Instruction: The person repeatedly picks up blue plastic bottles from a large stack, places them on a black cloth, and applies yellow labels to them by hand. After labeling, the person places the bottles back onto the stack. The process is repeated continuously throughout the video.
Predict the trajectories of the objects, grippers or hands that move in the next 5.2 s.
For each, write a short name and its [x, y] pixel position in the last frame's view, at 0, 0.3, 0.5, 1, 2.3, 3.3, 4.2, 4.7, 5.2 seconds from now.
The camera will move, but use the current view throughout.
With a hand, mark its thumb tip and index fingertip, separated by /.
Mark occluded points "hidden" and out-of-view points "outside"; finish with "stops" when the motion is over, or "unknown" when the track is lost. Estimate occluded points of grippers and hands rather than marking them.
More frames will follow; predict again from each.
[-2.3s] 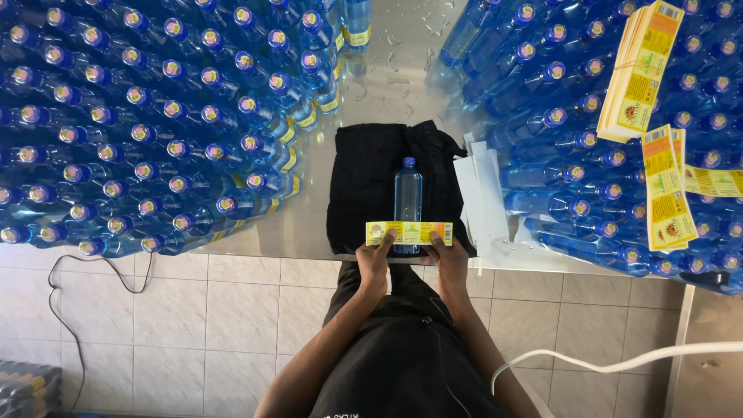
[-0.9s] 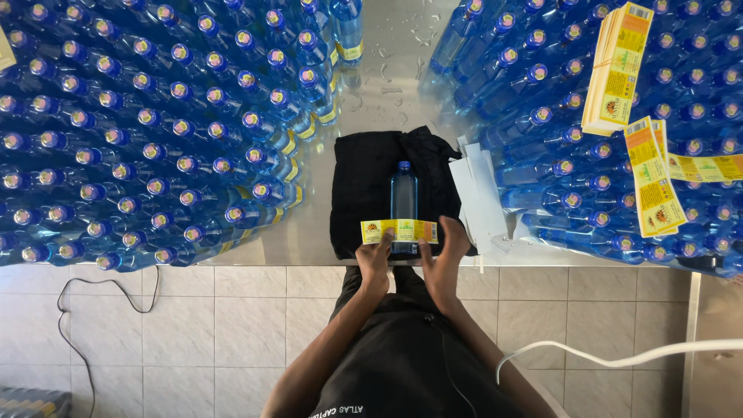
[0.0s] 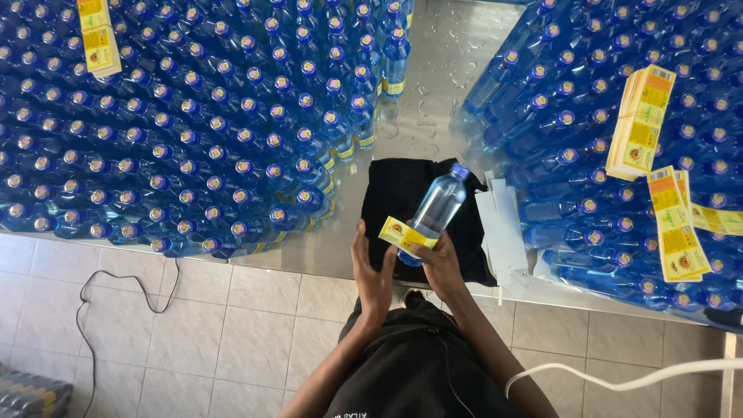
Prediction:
blue plastic bottle: [434, 212] [453, 225] [439, 249] [333, 260] [284, 235] stops
yellow label: [407, 237] [417, 235] [407, 255] hidden hidden hidden hidden hidden hidden
blue plastic bottle: hidden hidden hidden hidden [499, 84] [449, 95] [436, 234] stops
yellow label: hidden hidden hidden hidden [667, 205] [589, 257] [453, 238] [456, 230] [445, 228]
left hand: [396, 247]/[359, 224] [427, 266]/[407, 231] [421, 274]/[406, 237] [347, 273]/[330, 249] [394, 235]/[372, 225] [446, 93]/[413, 67] [435, 213]/[434, 205] [441, 229]/[442, 228] [438, 227]/[445, 228]
right hand: [408, 247]/[418, 220] [410, 260]/[424, 217] [401, 273]/[422, 215] [331, 277]/[330, 249] [652, 220]/[662, 212] [597, 278]/[604, 274] [464, 246]/[468, 235] [446, 239]/[456, 220] [443, 242]/[449, 227]

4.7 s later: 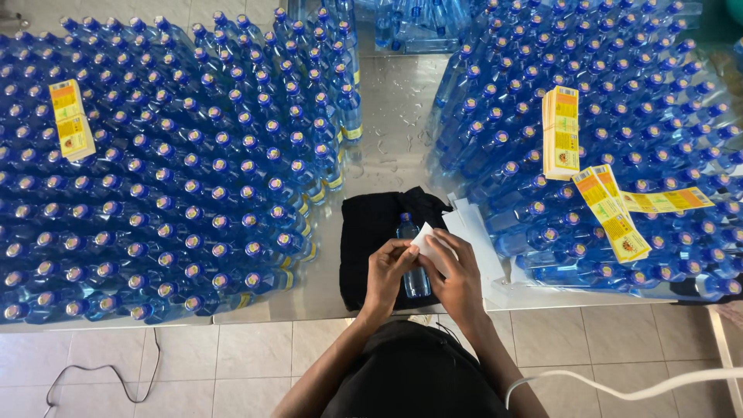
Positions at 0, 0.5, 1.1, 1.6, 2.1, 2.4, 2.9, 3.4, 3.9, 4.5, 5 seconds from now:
yellow label: [430, 246] [419, 246] [441, 267] [423, 267] [448, 255] [440, 242] [470, 247] [452, 253] [454, 245] [445, 249] [380, 234]
left hand: [416, 248]/[417, 247] [413, 245]/[419, 246] [413, 242]/[421, 248] [424, 238]/[429, 240] [437, 248]/[441, 242] [416, 239]/[425, 239] [405, 248]/[409, 242] [431, 235]/[435, 236] [446, 238]/[448, 237] [428, 241]/[433, 238] [361, 232]/[365, 231]
right hand: [422, 256]/[427, 237] [419, 258]/[421, 243] [444, 246]/[443, 230] [439, 255]/[435, 256] [446, 250]/[443, 248] [458, 247]/[459, 245] [486, 234]/[489, 229] [484, 237]/[476, 230] [449, 257]/[456, 233] [487, 233]/[475, 235] [513, 267]/[516, 272]

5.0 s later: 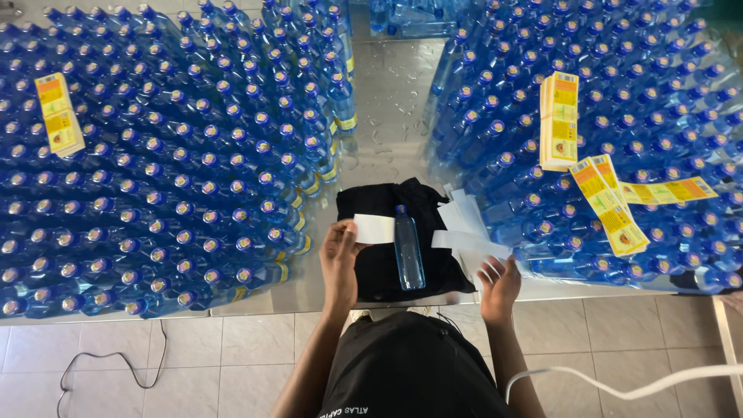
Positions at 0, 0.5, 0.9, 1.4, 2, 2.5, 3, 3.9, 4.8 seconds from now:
blue plastic bottle: [409, 250] [409, 250] [409, 250] [409, 250] [409, 250] [409, 250] [409, 250] [387, 244] [376, 257]
yellow label: [371, 229] [415, 235] [436, 249] [411, 268] [411, 271] [411, 271] [411, 270] [380, 271] [362, 277]
white label backing paper: [470, 245] [457, 236] stops
left hand: [352, 227]/[356, 225] [433, 261]/[427, 248] [412, 267]/[417, 258] [400, 271]/[397, 276] [400, 275]/[395, 280] [401, 275]/[395, 279] [404, 274]/[395, 274] [381, 277]/[373, 271] [380, 283]/[361, 255]
right hand: [509, 259]/[512, 265] [430, 252]/[431, 249] [447, 250]/[450, 256] [425, 268]/[433, 274] [425, 269]/[431, 273] [426, 270]/[430, 274] [423, 271]/[432, 271] [388, 267]/[388, 257] [365, 285]/[374, 251]

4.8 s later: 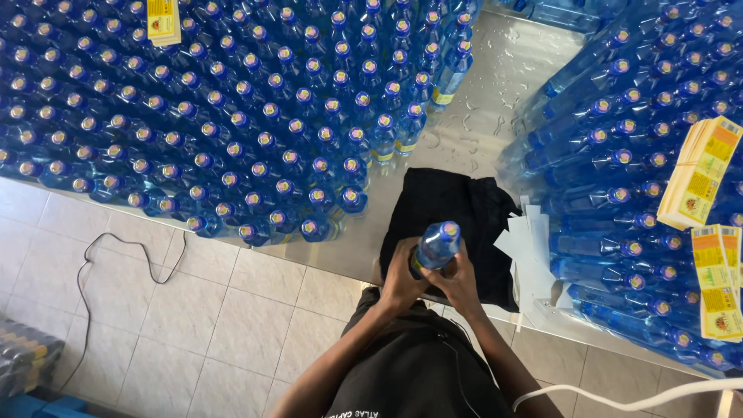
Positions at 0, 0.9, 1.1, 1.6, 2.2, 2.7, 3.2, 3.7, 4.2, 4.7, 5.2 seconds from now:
blue plastic bottle: hidden hidden hidden hidden [584, 198] [538, 190] [449, 258] [460, 259] stops
yellow label: hidden hidden hidden outside outside outside [534, 281] [519, 274] [513, 268] [505, 274] [517, 299]
left hand: [430, 274]/[421, 240] [415, 212]/[431, 192] [513, 308]/[536, 257] [574, 220]/[563, 165] [584, 211]/[587, 171] [543, 191]/[518, 163] [469, 235]/[449, 226] [478, 240]/[481, 235] [471, 252]/[474, 249] [482, 253]/[484, 258] [497, 261]/[498, 262]
right hand: [417, 272]/[436, 240] [412, 239]/[426, 206] [562, 232]/[533, 190] [523, 280]/[539, 268] [675, 273]/[691, 266] outside [520, 282]/[523, 267] [510, 276]/[517, 259] [483, 263]/[502, 247] [479, 265]/[483, 247] [513, 265]/[506, 252]

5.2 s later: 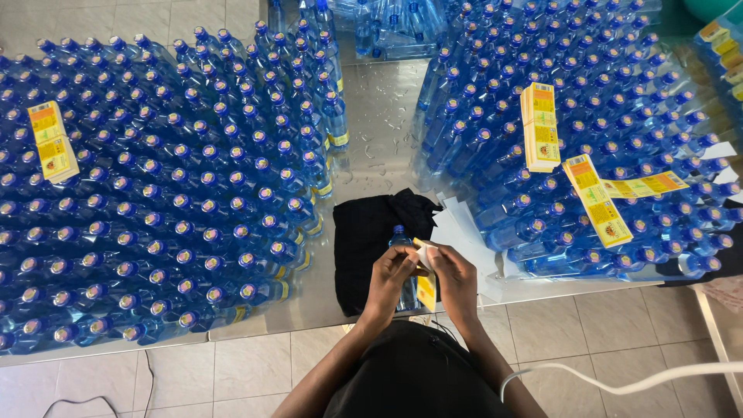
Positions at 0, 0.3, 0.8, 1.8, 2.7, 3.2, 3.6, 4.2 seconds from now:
yellow label: [426, 274] [410, 235] [423, 254] [475, 255] [569, 293] [410, 274] [399, 273] [406, 278]
white label backing paper: hidden [452, 248] [444, 283] [453, 256] [455, 225] [457, 235] stops
left hand: [418, 254]/[421, 255] [384, 241]/[387, 243] [409, 242]/[412, 239] [469, 265]/[467, 244] [457, 205]/[447, 193] [393, 270]/[395, 273] [384, 280]/[384, 281] [395, 287]/[390, 295]
right hand: [432, 251]/[424, 244] [460, 260]/[455, 261] [461, 251]/[461, 238] [470, 258]/[467, 251] [570, 308]/[568, 301] [432, 317]/[427, 313] [452, 295]/[444, 272] [425, 290]/[427, 291]

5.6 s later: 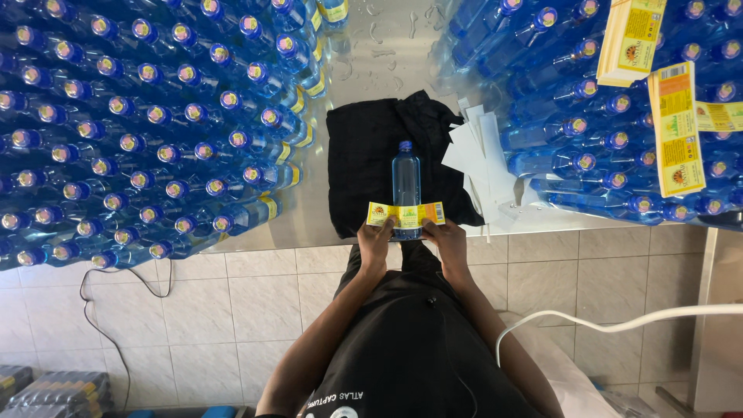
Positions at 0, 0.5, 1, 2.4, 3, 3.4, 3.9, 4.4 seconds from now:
blue plastic bottle: [406, 190] [405, 186] [389, 183] [274, 257] hidden hidden hidden hidden
yellow label: [405, 215] [396, 208] [382, 209] hidden hidden hidden hidden hidden
blue plastic bottle: hidden hidden hidden hidden hidden [495, 32] [495, 32] [482, 44]
yellow label: hidden hidden hidden hidden [675, 137] [695, 119] [694, 127] [717, 247]
left hand: [397, 216]/[388, 220] [397, 211]/[388, 213] [385, 213]/[379, 216] [298, 246]/[261, 242] [277, 230]/[228, 247] [315, 227]/[288, 230] [448, 153]/[426, 128] [494, 46]/[476, 8]
right hand: [421, 221]/[425, 220] [417, 211]/[428, 196] [390, 207]/[392, 191] [305, 258]/[290, 234] [425, 222]/[419, 211] [642, 162]/[664, 146] [681, 157]/[696, 149] [696, 233]/[707, 232]

